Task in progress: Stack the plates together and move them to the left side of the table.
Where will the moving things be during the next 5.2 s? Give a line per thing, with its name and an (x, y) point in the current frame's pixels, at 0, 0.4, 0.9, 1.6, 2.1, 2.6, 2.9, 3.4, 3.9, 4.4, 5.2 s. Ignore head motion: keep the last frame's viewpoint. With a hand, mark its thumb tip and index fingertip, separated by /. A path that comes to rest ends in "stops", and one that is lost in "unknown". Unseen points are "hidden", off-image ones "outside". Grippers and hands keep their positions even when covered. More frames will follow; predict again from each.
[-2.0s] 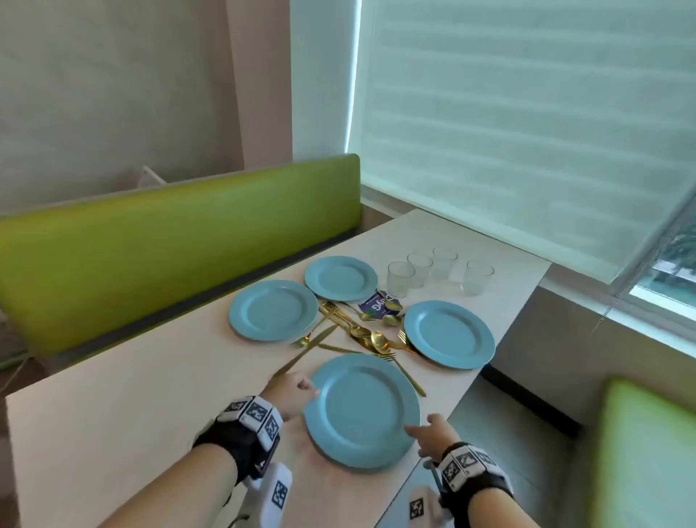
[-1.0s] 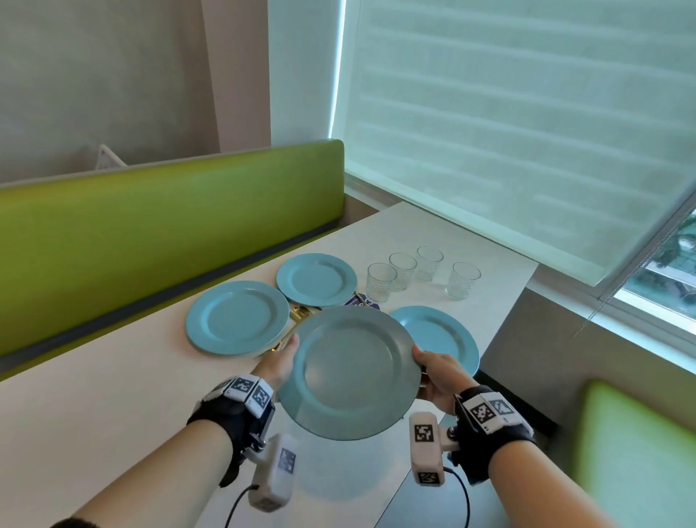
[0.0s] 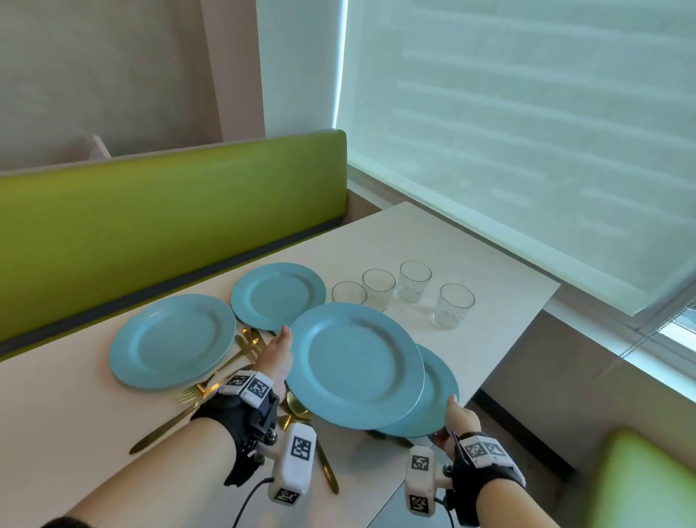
light blue plate: (355, 365) (384, 357) (362, 346) (301, 351) (272, 347) (232, 322) (227, 316) (219, 307) (210, 314) (228, 310) (176, 392)
light blue plate: (428, 394) (457, 373) hidden hidden hidden hidden hidden hidden hidden hidden hidden
light blue plate: (173, 341) (173, 341) (173, 341) (176, 341) (159, 327) (133, 322) hidden hidden hidden hidden hidden
light blue plate: (277, 295) (277, 295) (277, 295) (277, 295) (277, 295) (277, 295) (277, 295) (277, 295) (286, 292) (272, 262) hidden
left hand: (285, 322)/(291, 328) (311, 310)/(316, 323) (285, 307)/(288, 311) (136, 369)/(145, 373) (93, 326)/(114, 340) (86, 308)/(110, 325) (105, 293)/(137, 308) (122, 280)/(145, 294) (113, 286)/(135, 298) (119, 285)/(143, 295) outside/(20, 400)
right hand: (445, 394)/(434, 410) (488, 344)/(470, 360) (437, 322)/(417, 332) (350, 310)/(339, 325) (316, 303)/(297, 315) (268, 273)/(259, 292) (264, 268)/(255, 286) (294, 266)/(311, 276) (312, 296)/(328, 294) (297, 266)/(290, 266) (184, 369)/(169, 376)

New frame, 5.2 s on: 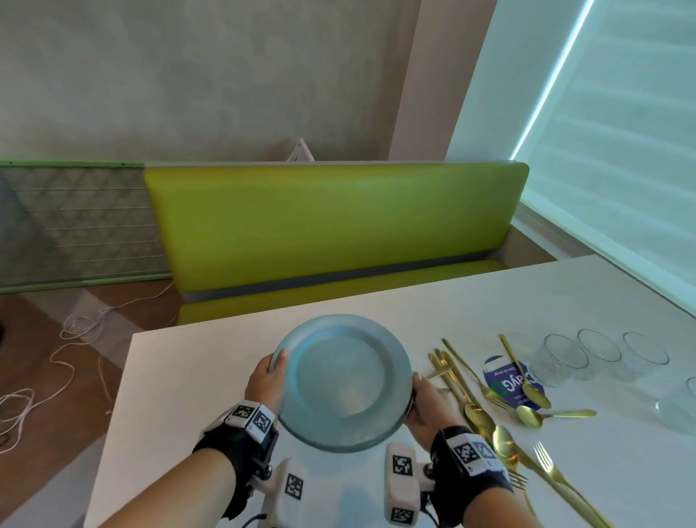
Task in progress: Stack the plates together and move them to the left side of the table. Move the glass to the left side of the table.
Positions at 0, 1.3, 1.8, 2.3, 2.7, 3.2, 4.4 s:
light blue plate: (343, 381) (220, 384) (210, 369) stops
clear drinking glass: (558, 360) (558, 360) (558, 360) (558, 360) (558, 360) (547, 345) (297, 447)
clear drinking glass: (592, 353) (592, 353) (592, 353) (592, 353) (592, 353) (595, 352) (401, 474)
left hand: (283, 349)/(286, 356) (136, 352)/(145, 378) (253, 329)/(235, 320) (527, 365)/(486, 331) (571, 385)/(526, 344) (564, 370)/(534, 336) (322, 481)/(286, 428)
right hand: (412, 378)/(399, 379) (266, 352)/(268, 371) (364, 376)/(363, 382) (613, 400)/(610, 406) (636, 397)/(630, 396) (576, 375)/(603, 359) (380, 498)/(402, 440)

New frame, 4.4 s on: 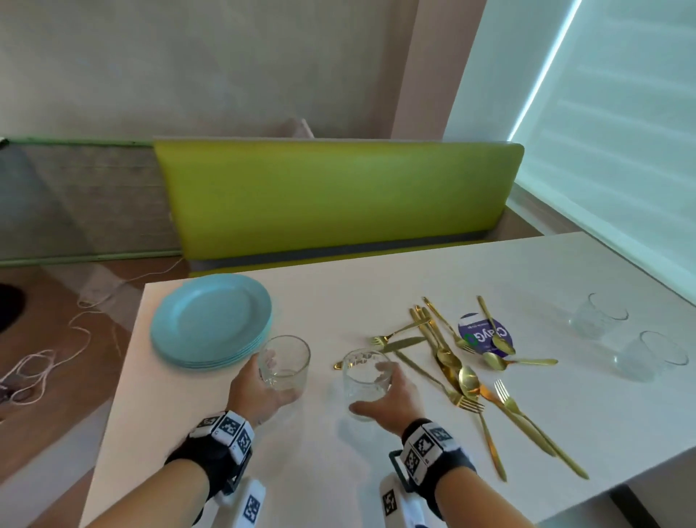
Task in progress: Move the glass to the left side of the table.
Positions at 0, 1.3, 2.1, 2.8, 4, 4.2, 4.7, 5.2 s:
clear drinking glass: (283, 366) (176, 383) stops
clear drinking glass: (367, 381) (228, 375) stops
clear drinking glass: (598, 316) (598, 316) (598, 316) (598, 316) (528, 313) (486, 329) (315, 413) (180, 443)
clear drinking glass: (650, 356) (650, 356) (650, 356) (650, 356) (635, 351) (586, 363) (384, 425) (246, 438)
left hand: (303, 393)/(275, 355) (202, 410)/(158, 373) (400, 298)/(384, 271) (588, 327)/(553, 300) (546, 336)/(518, 304) (506, 359)/(479, 321) (335, 454)/(309, 396) (199, 483)/(174, 425)
right hand: (351, 407)/(374, 368) (239, 407)/(261, 356) (492, 382)/(497, 373) (652, 393)/(666, 393) (601, 368)/(627, 358) (551, 383)/(577, 367) (361, 454)/(389, 417) (241, 471)/(276, 421)

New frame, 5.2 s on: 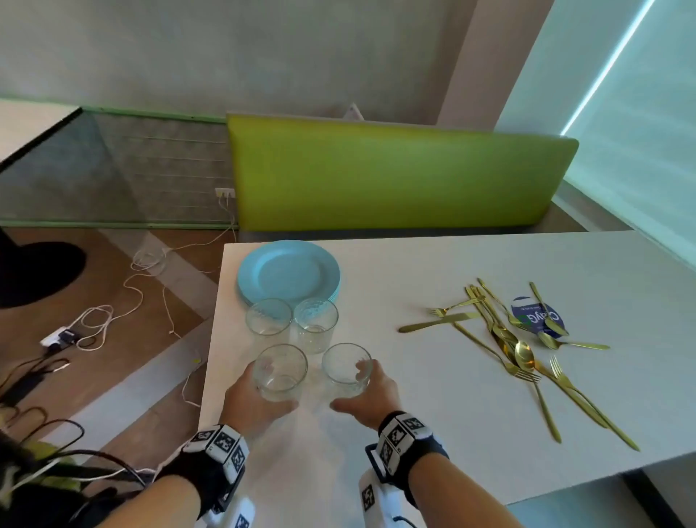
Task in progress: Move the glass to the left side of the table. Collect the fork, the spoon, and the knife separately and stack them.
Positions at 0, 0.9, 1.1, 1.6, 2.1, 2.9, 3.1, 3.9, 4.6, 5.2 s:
clear drinking glass: (281, 373) (271, 364) (269, 360) (269, 360) hidden hidden hidden hidden hidden hidden
clear drinking glass: (347, 370) (319, 362) (320, 355) (320, 355) hidden hidden hidden hidden hidden hidden
gold fork: (496, 355) (496, 355) (496, 355) (496, 355) (496, 355) (498, 319) (506, 289) (482, 295) (456, 296) (433, 267)
gold fork: (588, 400) (588, 400) (588, 400) (588, 400) (588, 400) (570, 386) (569, 384) (511, 300) (459, 297) hidden
left hand: (299, 407)/(272, 359) (293, 395)/(245, 351) (311, 372)/(231, 330) (444, 299)/(435, 276) (488, 328)/(488, 325) (492, 323)/(491, 324) (488, 305)/(492, 304) (488, 295)/(487, 295) (457, 294)/(464, 302) (428, 270)/(438, 277)
right hand: (332, 402)/(355, 367) (315, 395)/(341, 357) (329, 400)/(355, 352) (484, 369)/(493, 358) (560, 391)/(569, 390) (587, 400)/(584, 399) (593, 405)/(585, 400) (507, 304)/(511, 306) (453, 303)/(457, 305) (465, 293)/(462, 292)

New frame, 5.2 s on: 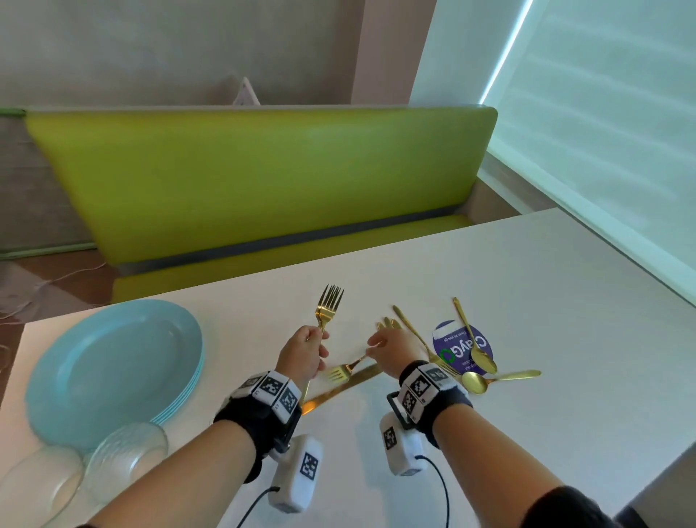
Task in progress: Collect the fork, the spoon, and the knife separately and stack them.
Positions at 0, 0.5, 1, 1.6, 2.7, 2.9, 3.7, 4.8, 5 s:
gold fork: (321, 327) (313, 321) (305, 319) (345, 335) (354, 323) (351, 323) (372, 346) (377, 356) (345, 336)
gold fork: (352, 366) (350, 370) (361, 309) (350, 332) hidden hidden hidden hidden hidden
gold fork: (414, 332) (414, 332) (414, 332) (414, 332) (414, 332) (412, 329) (375, 373) hidden hidden
left hand: (316, 329)/(329, 339) (310, 322)/(321, 331) (309, 314)/(313, 318) (345, 335)/(356, 335) (348, 322)/(363, 327) (348, 324)/(361, 327) (367, 364)/(379, 354) (374, 357)/(382, 361) (346, 335)/(353, 340)
right hand: (371, 347)/(368, 342) (367, 357)/(360, 353) (361, 307)/(358, 311) (348, 333)/(352, 335) (426, 335)/(431, 337) (423, 336)/(425, 341) (390, 345)/(385, 345) (445, 353)/(443, 348) (413, 345)/(409, 349)

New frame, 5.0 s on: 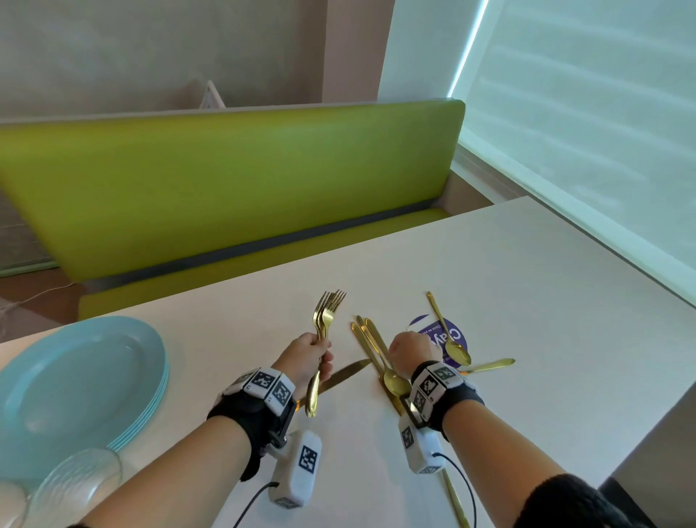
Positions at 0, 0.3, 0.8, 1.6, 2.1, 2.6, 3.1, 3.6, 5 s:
gold fork: (321, 344) (322, 346) (318, 349) (347, 441) (353, 484) (366, 428) (367, 432) (377, 410) (375, 381)
gold spoon: (386, 365) (383, 349) (379, 339) (356, 442) (363, 479) (377, 418) (377, 417) (388, 399) (383, 371)
gold spoon: (481, 517) (481, 517) (481, 517) (481, 517) (481, 517) (481, 517) (468, 504) (447, 481) (421, 379)
gold spoon: (480, 367) (480, 367) (480, 367) (480, 367) (480, 367) (480, 367) (480, 367) (480, 367) (477, 398)
left hand: (324, 342)/(330, 348) (325, 347)/(333, 342) (320, 347)/(328, 348) (366, 429)/(384, 423) (384, 469)/(396, 461) (368, 443)/(379, 434) (375, 429)/(382, 435) (390, 406)/(397, 411) (386, 373)/(392, 377)
right hand: (395, 349)/(392, 353) (395, 355)/(397, 356) (396, 350)/(396, 352) (372, 394)/(370, 390) (398, 493)/(396, 476) (439, 446)/(443, 430) (462, 467)/(459, 466) (402, 412)/(407, 428) (494, 385)/(483, 383)

